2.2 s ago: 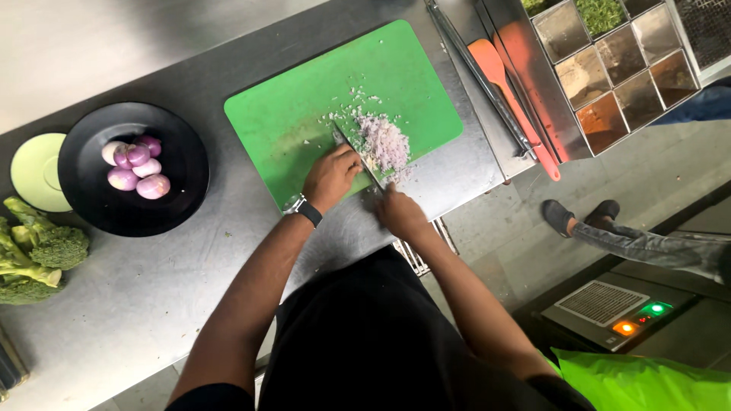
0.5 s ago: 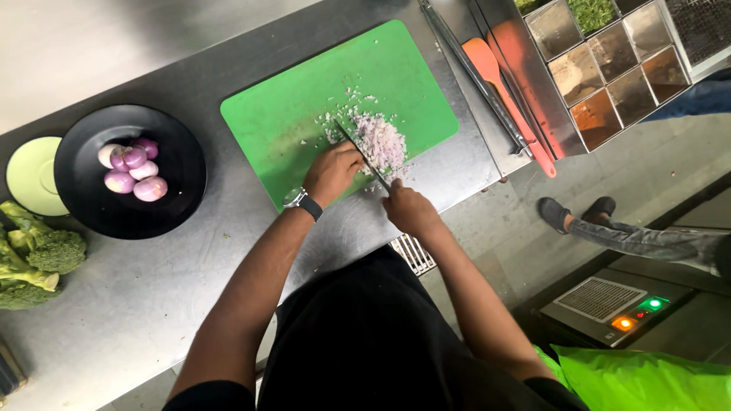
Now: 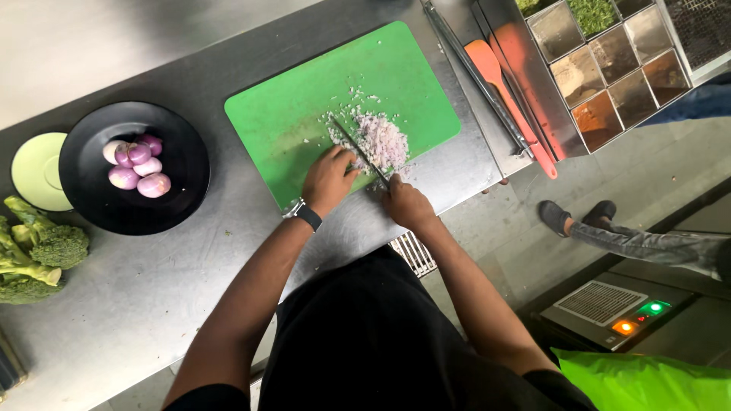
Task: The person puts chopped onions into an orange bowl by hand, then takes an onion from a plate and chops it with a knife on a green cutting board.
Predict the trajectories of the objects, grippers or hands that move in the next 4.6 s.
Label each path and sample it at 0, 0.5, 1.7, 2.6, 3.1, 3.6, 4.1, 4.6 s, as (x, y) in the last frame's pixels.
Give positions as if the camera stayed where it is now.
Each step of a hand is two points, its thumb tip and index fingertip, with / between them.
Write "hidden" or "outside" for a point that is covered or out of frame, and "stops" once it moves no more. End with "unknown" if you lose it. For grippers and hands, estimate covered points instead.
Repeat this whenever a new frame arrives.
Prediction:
kitchen knife: (364, 158) (365, 167) (364, 166) (355, 162) (355, 170) (352, 150) (373, 149) (425, 139)
left hand: (358, 170)/(352, 162) (355, 167)/(353, 167) (354, 168)/(349, 164) (346, 170)/(340, 165) (343, 168)/(343, 166) (313, 153)/(312, 150) (307, 123)/(291, 106) (392, 129)/(394, 114)
right hand: (383, 192)/(395, 184) (384, 204)/(397, 192) (384, 203)/(397, 191) (379, 199)/(390, 187) (375, 206)/(387, 191) (373, 189)/(383, 180) (393, 184)/(404, 181) (420, 180)/(431, 187)

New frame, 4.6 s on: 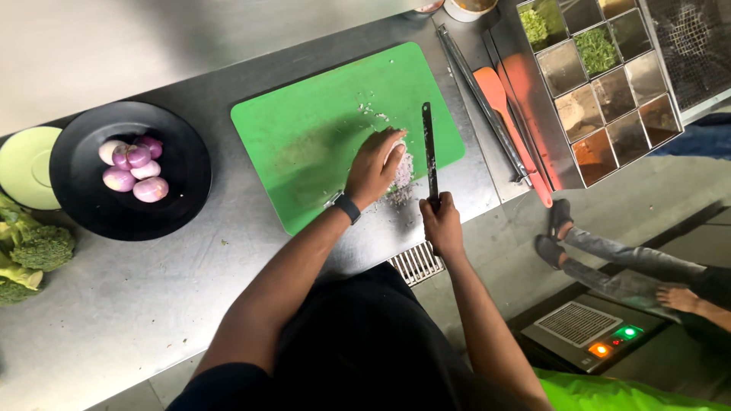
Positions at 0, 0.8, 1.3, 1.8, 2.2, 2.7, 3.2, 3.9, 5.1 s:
kitchen knife: (431, 160) (436, 178) (413, 136) (428, 184) (462, 187) (413, 178) (398, 193) (341, 179) (362, 167)
pile of chopped onion: (397, 167) (400, 138) (386, 141) (381, 146) stops
peeled red onion: (118, 178) (118, 178) (118, 178) (118, 178) (118, 178) (118, 178) (152, 163) (201, 141) (332, 173)
left hand: (401, 148)/(404, 133) (412, 139)/(412, 133) (431, 179)/(446, 169) (396, 159)/(408, 149) (366, 136)/(371, 114) (267, 152)/(272, 134) (142, 176)/(104, 164) (213, 141)/(196, 125) (336, 181)/(333, 163)
right hand: (423, 199)/(432, 207) (433, 198)/(447, 189) (434, 193)/(454, 181) (444, 212)/(456, 196) (472, 213)/(480, 196) (425, 203)/(432, 184) (397, 209)/(402, 192) (371, 222)/(371, 207) (378, 213)/(385, 208)

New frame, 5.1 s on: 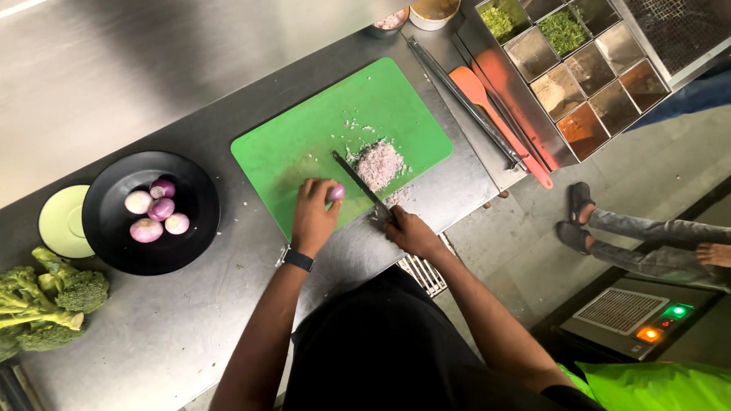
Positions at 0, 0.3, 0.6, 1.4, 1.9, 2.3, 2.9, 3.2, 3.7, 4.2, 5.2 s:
kitchen knife: (363, 186) (365, 188) (361, 185) (374, 204) (351, 191) (357, 193) (354, 193) (352, 193) (366, 183) (362, 193) (360, 199)
right hand: (384, 226)/(391, 221) (384, 223)/(390, 223) (379, 220)/(387, 215) (394, 232)/(400, 215) (377, 225)/(385, 213) (382, 225)/(391, 214) (379, 222)/(387, 209) (379, 224)/(387, 209) (390, 217)/(400, 209) (386, 227)/(394, 223) (390, 232)/(397, 218)

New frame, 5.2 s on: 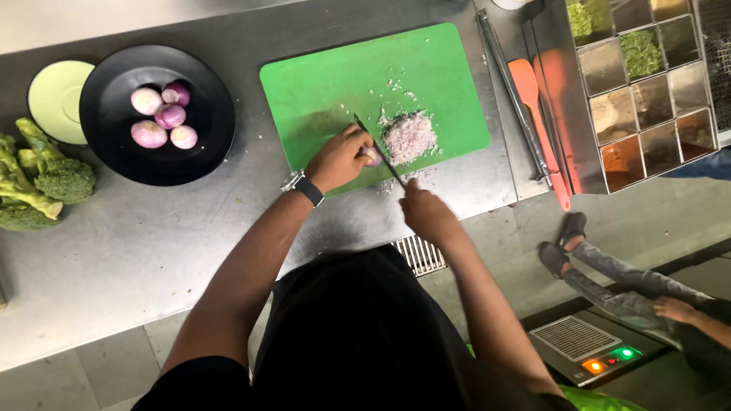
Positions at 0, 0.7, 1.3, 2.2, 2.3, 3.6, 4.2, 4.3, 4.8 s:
left hand: (370, 161)/(367, 147) (369, 157)/(365, 146) (381, 171)/(374, 142) (376, 162)/(371, 145) (377, 162)/(371, 146) (372, 164)/(372, 138) (378, 163)/(368, 146) stops

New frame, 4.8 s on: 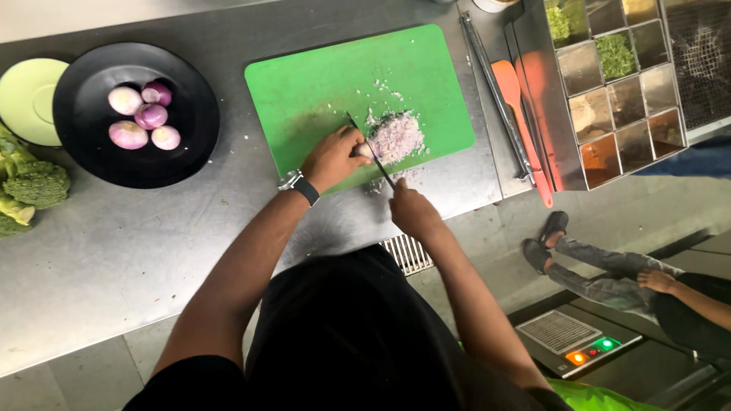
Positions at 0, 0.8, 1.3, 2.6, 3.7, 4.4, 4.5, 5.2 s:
kitchen knife: (376, 158) (387, 171) (373, 165) (385, 155) (374, 152) (380, 166) (377, 162) (368, 155)
left hand: (369, 161)/(359, 144) (369, 162)/(357, 146) (364, 156)/(356, 138) (337, 138)/(341, 117) (368, 162)/(368, 152) stops
right hand: (394, 202)/(406, 186) (407, 213)/(419, 205) (387, 208)/(399, 186) (389, 204)/(396, 201) (389, 197)/(396, 193) (397, 212)/(408, 205) (391, 203)/(401, 194) (383, 196)/(391, 184)

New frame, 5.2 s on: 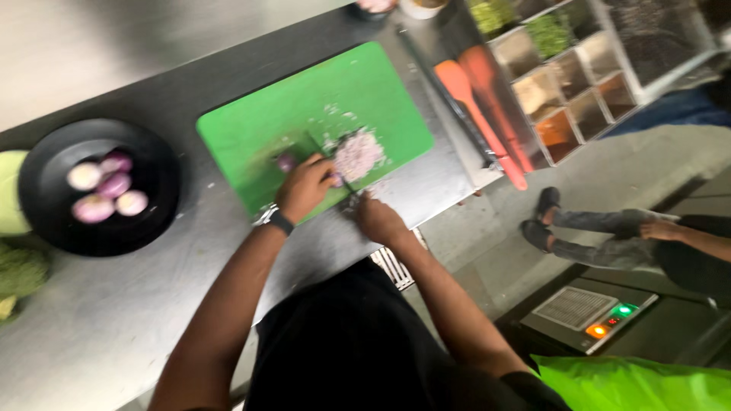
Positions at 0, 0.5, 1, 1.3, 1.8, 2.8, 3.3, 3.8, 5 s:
right hand: (360, 209)/(366, 196) (363, 212)/(370, 205) (361, 209)/(366, 200) (364, 215)/(372, 205) (363, 213)/(372, 205) (362, 214)/(373, 206) (358, 214)/(368, 207) (364, 218)/(375, 213) (364, 218)/(374, 212)

